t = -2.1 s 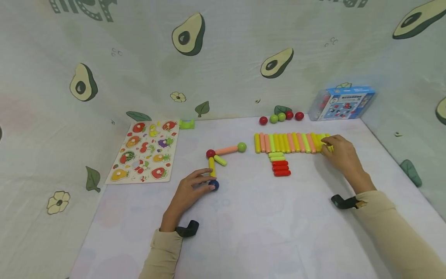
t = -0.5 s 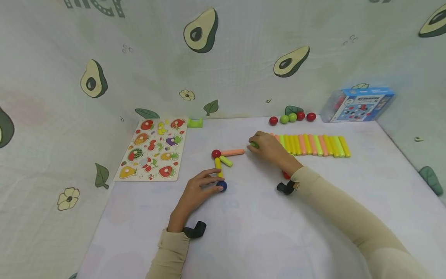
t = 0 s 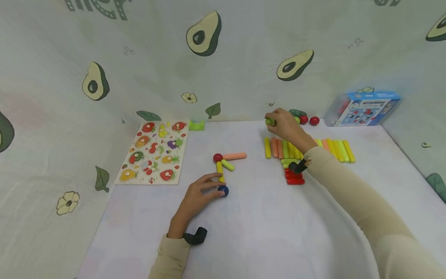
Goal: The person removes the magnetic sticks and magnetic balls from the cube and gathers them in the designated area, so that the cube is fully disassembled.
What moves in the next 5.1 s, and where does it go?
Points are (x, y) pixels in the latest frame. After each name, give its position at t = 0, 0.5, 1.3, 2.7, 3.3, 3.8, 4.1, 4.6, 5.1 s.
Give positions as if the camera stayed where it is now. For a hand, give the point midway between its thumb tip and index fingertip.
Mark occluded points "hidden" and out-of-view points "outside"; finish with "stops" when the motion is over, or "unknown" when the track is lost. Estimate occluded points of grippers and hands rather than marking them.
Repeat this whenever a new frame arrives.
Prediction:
green magnetic ball: (270, 122) (265, 119) (262, 127) stops
long pink magnetic stick: (235, 157) (235, 157) (235, 157) (264, 148) stops
short lime magnetic stick: (228, 165) (228, 165) (228, 165) (228, 165) (228, 165) (228, 165) (229, 166) (231, 164) (250, 179)
right hand: (270, 122) (266, 119) (246, 144) (265, 151) (266, 155) (244, 168) (232, 168) (233, 168) (253, 183)

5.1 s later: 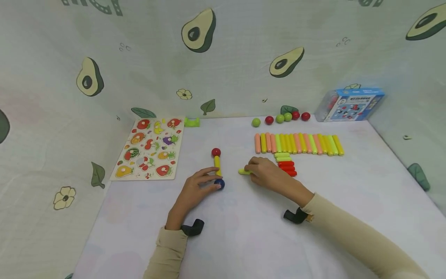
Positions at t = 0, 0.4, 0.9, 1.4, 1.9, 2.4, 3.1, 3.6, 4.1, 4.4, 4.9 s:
short lime magnetic stick: (245, 171) (269, 182) (287, 180) stops
dark blue magnetic ball: (219, 184) (219, 184) (219, 184) (219, 184) (220, 184) (223, 181) (239, 168) (243, 141) (245, 123) stops
right hand: (248, 175) (276, 188) (295, 186) (290, 184) (234, 187) (222, 183) (238, 170) (245, 141) (248, 124) (246, 120) (222, 171)

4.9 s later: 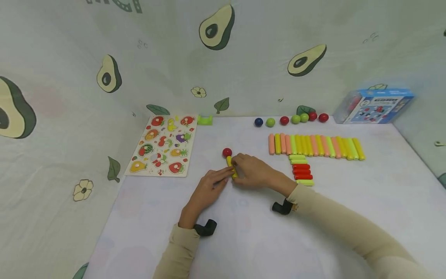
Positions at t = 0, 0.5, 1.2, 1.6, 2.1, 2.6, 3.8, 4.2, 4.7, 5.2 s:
long yellow magnetic stick: (231, 167) (241, 176) (258, 163) (261, 152) (264, 142) (267, 140) (266, 146) (266, 146) (266, 146) hidden
red magnetic ball: (227, 153) (224, 173) (225, 174) (225, 174) (226, 174) (226, 175) (245, 154) (246, 132) (246, 125) (246, 121)
right hand: (234, 171) (248, 178) (261, 169) (263, 155) (266, 147) (261, 154) (246, 155) (249, 134) (249, 125) (250, 120)

